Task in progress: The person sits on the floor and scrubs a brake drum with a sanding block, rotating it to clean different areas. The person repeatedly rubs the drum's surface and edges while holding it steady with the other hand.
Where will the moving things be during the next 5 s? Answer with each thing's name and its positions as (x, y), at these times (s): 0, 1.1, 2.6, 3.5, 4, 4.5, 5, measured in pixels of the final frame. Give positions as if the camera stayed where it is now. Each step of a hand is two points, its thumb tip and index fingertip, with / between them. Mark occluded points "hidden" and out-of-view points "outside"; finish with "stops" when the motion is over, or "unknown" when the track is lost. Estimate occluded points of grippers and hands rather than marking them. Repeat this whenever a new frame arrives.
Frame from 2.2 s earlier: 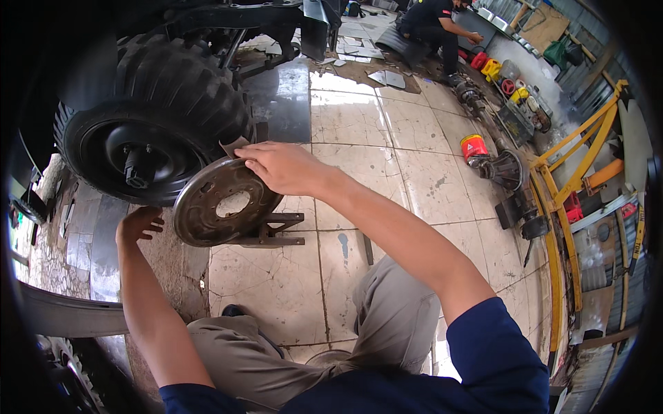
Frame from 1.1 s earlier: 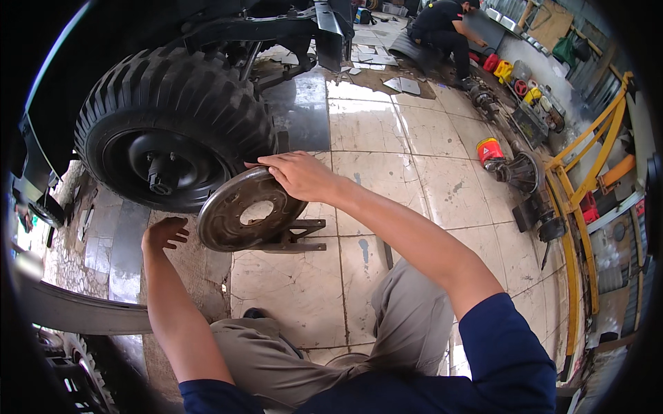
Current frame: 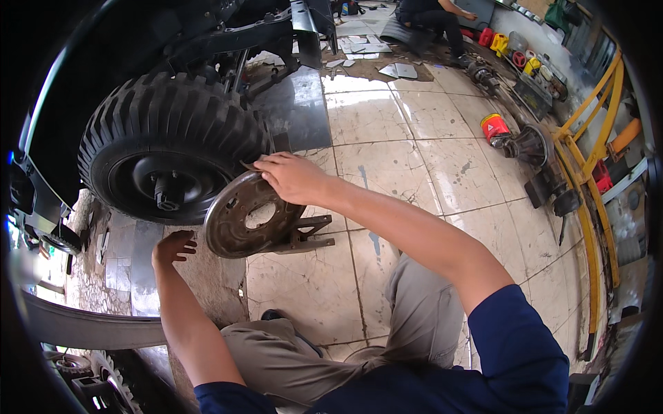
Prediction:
reddish-brown piece of sandpaper: (251, 165) (273, 154) (241, 167) (251, 161) (266, 153) (262, 157) (252, 161)
left hand: (193, 231)/(193, 234) (194, 226)/(194, 230) (196, 229)/(197, 233) (189, 230)/(188, 234) (195, 229)/(194, 233) (202, 224)/(199, 227) (176, 206)/(174, 204)
right hand: (266, 174)/(260, 165) (279, 162)/(278, 158) (268, 164)/(261, 161) (266, 171)/(257, 161) (285, 167)/(278, 152) (275, 165)/(268, 153) (269, 172)/(261, 160)

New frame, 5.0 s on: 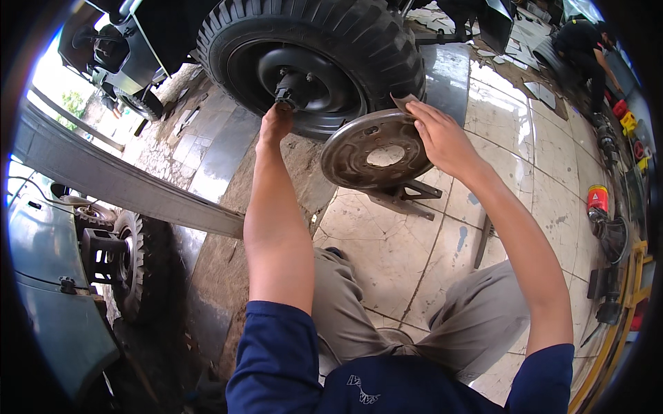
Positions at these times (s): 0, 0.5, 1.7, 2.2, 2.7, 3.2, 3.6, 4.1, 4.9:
reddish-brown piece of sandpaper: (404, 102) (390, 104) (409, 104) (403, 102) (399, 103) (408, 104) (418, 111) (403, 108) (446, 121)
left hand: (289, 111)/(287, 108) (304, 129)/(286, 113) (317, 138)/(310, 139) (315, 138)/(309, 139) (309, 140)/(304, 142) (307, 139)/(302, 141) (304, 140)/(301, 142) (305, 140)/(300, 142) (308, 136)/(304, 139)
right hand: (417, 121)/(412, 106) (410, 122)/(404, 106) (421, 121)/(415, 105) (423, 120)/(416, 105) (423, 119)/(416, 106) (425, 117)/(416, 108) (427, 118)/(420, 113) (431, 116)/(422, 112) (442, 120)/(436, 120)

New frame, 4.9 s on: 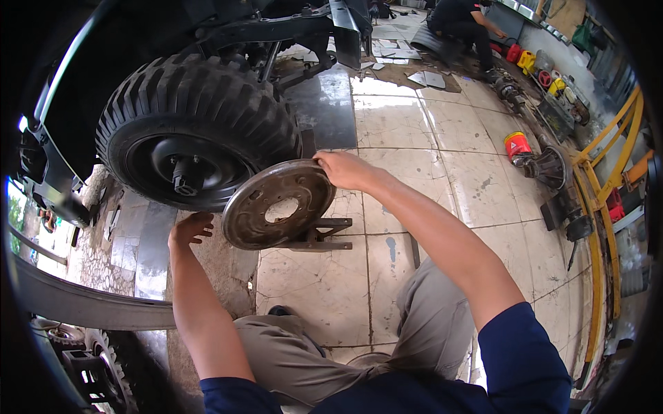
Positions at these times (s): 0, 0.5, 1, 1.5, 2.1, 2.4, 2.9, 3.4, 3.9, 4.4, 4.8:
reddish-brown piece of sandpaper: (319, 157) (278, 163) (308, 159) (294, 161) (306, 158) (280, 163) (319, 158) (277, 158) (280, 157) (283, 153) (256, 166)
left hand: (210, 217)/(209, 219) (208, 222)/(207, 225) (210, 220)/(209, 222) (210, 220)/(208, 221) (216, 216)/(213, 218) (214, 217)/(211, 220) (214, 216)/(213, 218) (210, 218)/(208, 220) (208, 185)/(208, 186) (242, 172)/(242, 171) (230, 186)/(232, 186)
right hand: (313, 160)/(310, 160) (300, 157)/(296, 159) (311, 160)/(307, 161) (306, 160)/(303, 160) (313, 158)/(312, 159) (305, 157)/(302, 158) (314, 157)/(313, 158) (302, 154)/(297, 154) (303, 158)/(296, 158) (302, 167)/(294, 157) (290, 174)/(277, 163)

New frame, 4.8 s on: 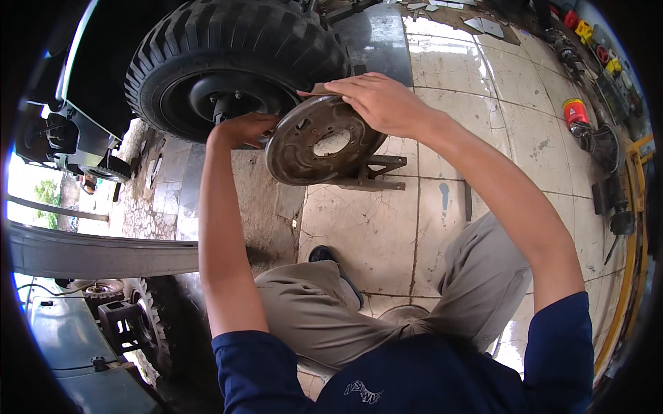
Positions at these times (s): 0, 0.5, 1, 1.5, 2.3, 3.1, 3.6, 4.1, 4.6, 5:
reddish-brown piece of sandpaper: (314, 90) (319, 87) (306, 85) (286, 124) (316, 79) (295, 97) (290, 103) (390, 120) (412, 188) (408, 189)
dark metal clamp stand: (369, 175) (369, 173) (365, 174) (353, 172) (353, 172) (353, 172) (353, 172) (359, 169) (359, 171) (355, 176)
left hand: (284, 112)/(287, 114) (283, 131)/(285, 125) (286, 151)/(283, 157) (272, 140)/(268, 139) (275, 142)/(271, 144) (258, 156)/(256, 159) (259, 129)/(260, 126) (296, 151)/(293, 140) (299, 150)/(294, 159) (297, 155)/(289, 165)
right hand: (352, 100)/(337, 87) (347, 108)/(332, 92) (334, 106)/(317, 90) (323, 136)/(301, 119) (330, 108)/(316, 92) (318, 119)/(304, 101) (317, 121)/(300, 104) (390, 107)/(383, 95) (396, 171)/(394, 161) (396, 172)/(397, 169)

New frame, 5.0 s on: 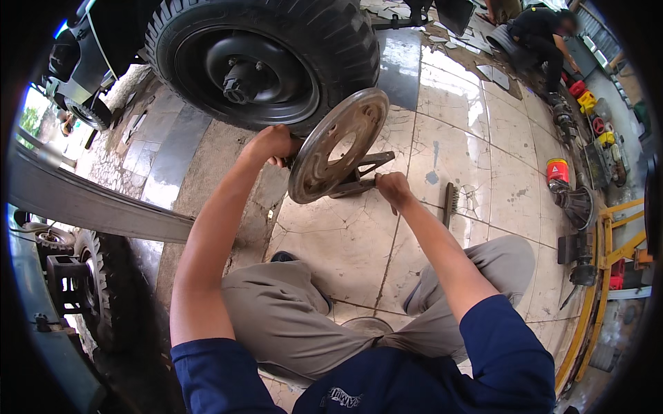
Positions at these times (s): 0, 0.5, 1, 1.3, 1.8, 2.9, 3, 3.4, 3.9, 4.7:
round rusty metal brake plate: (339, 146) (356, 166) (373, 183) (379, 189) (362, 168) (349, 165) stops
reddish-brown piece of sandpaper: (395, 205) (408, 222) (432, 200) (417, 187) (431, 151) (335, 110) (315, 151) (325, 133) (383, 93) (352, 103)
dark metal clamp stand: (352, 179) (366, 199) stops
left hand: (302, 143)/(291, 151) (313, 162)/(301, 173) (391, 168)/(384, 109) (399, 163)/(399, 133) (367, 131)/(361, 105) (261, 120)/(253, 120) (261, 118)/(253, 119) (248, 133)/(240, 135) (246, 131)/(236, 133) (241, 136)/(233, 138)
right hand: (387, 186)/(388, 183) (395, 201)/(395, 202) (414, 196)/(414, 178) (406, 177)/(408, 162) (420, 134)/(423, 120) (349, 147)/(337, 122) (345, 165)/(324, 143) (355, 153)/(339, 129) (383, 120)/(379, 102) (369, 140)/(356, 115)

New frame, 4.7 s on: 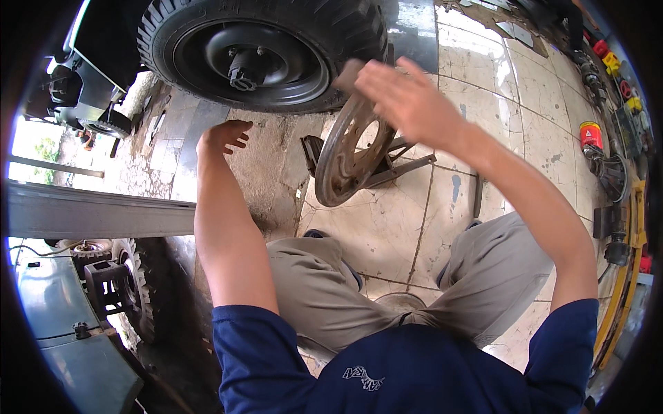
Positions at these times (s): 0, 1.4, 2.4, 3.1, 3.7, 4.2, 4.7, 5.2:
reddish-brown piece of sandpaper: (351, 77) (357, 76) (362, 67) (345, 100) (344, 76) (341, 98) (366, 70) (365, 67)
left hand: (254, 123)/(248, 126) (261, 121)/(256, 124) (265, 123)/(259, 126) (267, 122)/(261, 125) (267, 120)/(262, 124) (263, 122)/(258, 125) stops
right hand: (375, 112)/(358, 88) (379, 112)/(361, 85) (381, 99)/(363, 77) (380, 116)/(359, 94) (378, 108)/(351, 85) (383, 112)/(352, 94) (389, 109)/(363, 77) (396, 101)/(364, 70)

